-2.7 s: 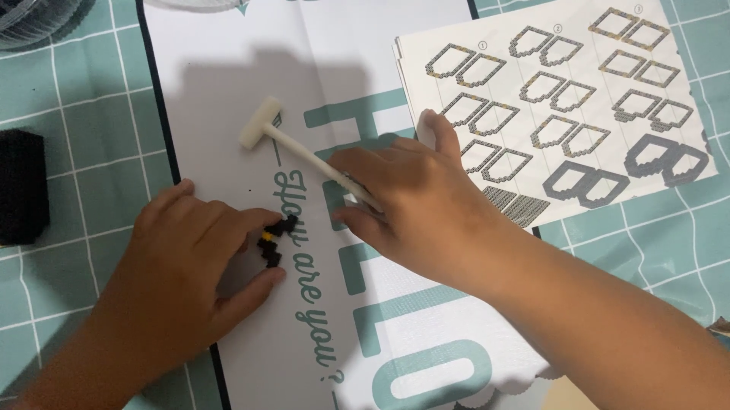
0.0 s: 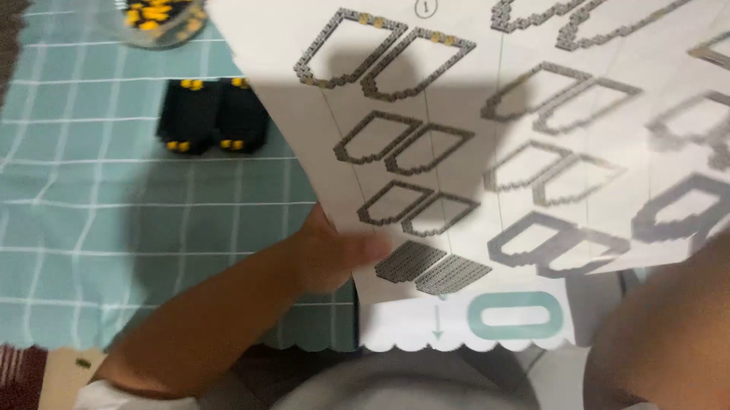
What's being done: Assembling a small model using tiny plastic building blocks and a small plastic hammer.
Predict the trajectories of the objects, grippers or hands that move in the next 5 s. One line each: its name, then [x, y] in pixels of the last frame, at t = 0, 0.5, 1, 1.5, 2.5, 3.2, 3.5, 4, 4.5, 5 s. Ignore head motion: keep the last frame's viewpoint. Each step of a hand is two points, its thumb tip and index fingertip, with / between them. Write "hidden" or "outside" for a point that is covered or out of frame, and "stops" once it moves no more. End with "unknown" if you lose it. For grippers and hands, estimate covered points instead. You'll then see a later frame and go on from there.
white instruction sheet: [513, 125] [521, 141] [486, 110] [537, 101] [540, 87] [541, 82] [527, 85] [495, 92] stops
left hand: [384, 248]/[408, 183] [356, 216]/[363, 212] [341, 192]/[341, 183] [385, 176]/[419, 161] [401, 210]/[390, 177] [372, 183]/[373, 160] [368, 152]/[359, 100] [449, 217]/[444, 120] [441, 228]/[443, 118] [441, 221]/[427, 112]

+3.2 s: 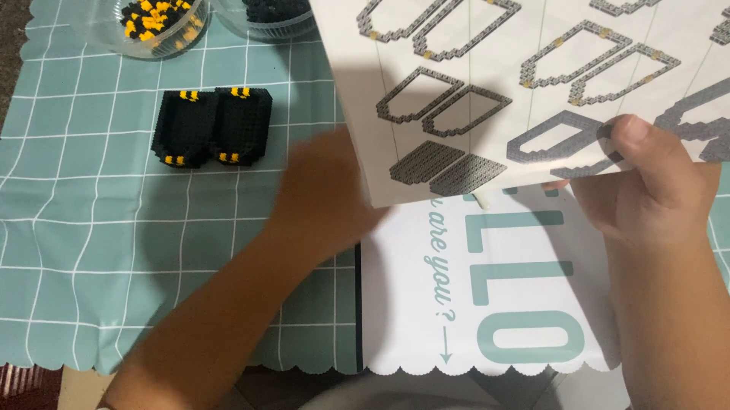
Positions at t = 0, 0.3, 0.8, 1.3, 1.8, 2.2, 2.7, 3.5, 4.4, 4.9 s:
white instruction sheet: [547, 80] [533, 82] [501, 91] [500, 94] [504, 93] [572, 64] [564, 71] [548, 85] hidden hidden
small curved black and yellow block piece: hidden hidden hidden hidden hidden [406, 187] [406, 187] hidden [402, 190] [397, 202]
left hand: [371, 188]/[371, 165] [358, 162]/[346, 106] [447, 230]/[441, 125] [436, 244]/[439, 122] [438, 234]/[421, 116] [405, 179]/[370, 132] [399, 207]/[379, 180] [389, 206]/[381, 182] [390, 208]/[381, 187] [388, 206]/[387, 188]
right hand: [615, 127]/[584, 93] [592, 129]/[569, 67] [543, 144]/[515, 74] [547, 150]/[502, 120] [555, 151]/[523, 119] [674, 87]/[596, 120] [664, 109]/[588, 145] [646, 134]/[582, 143] unknown

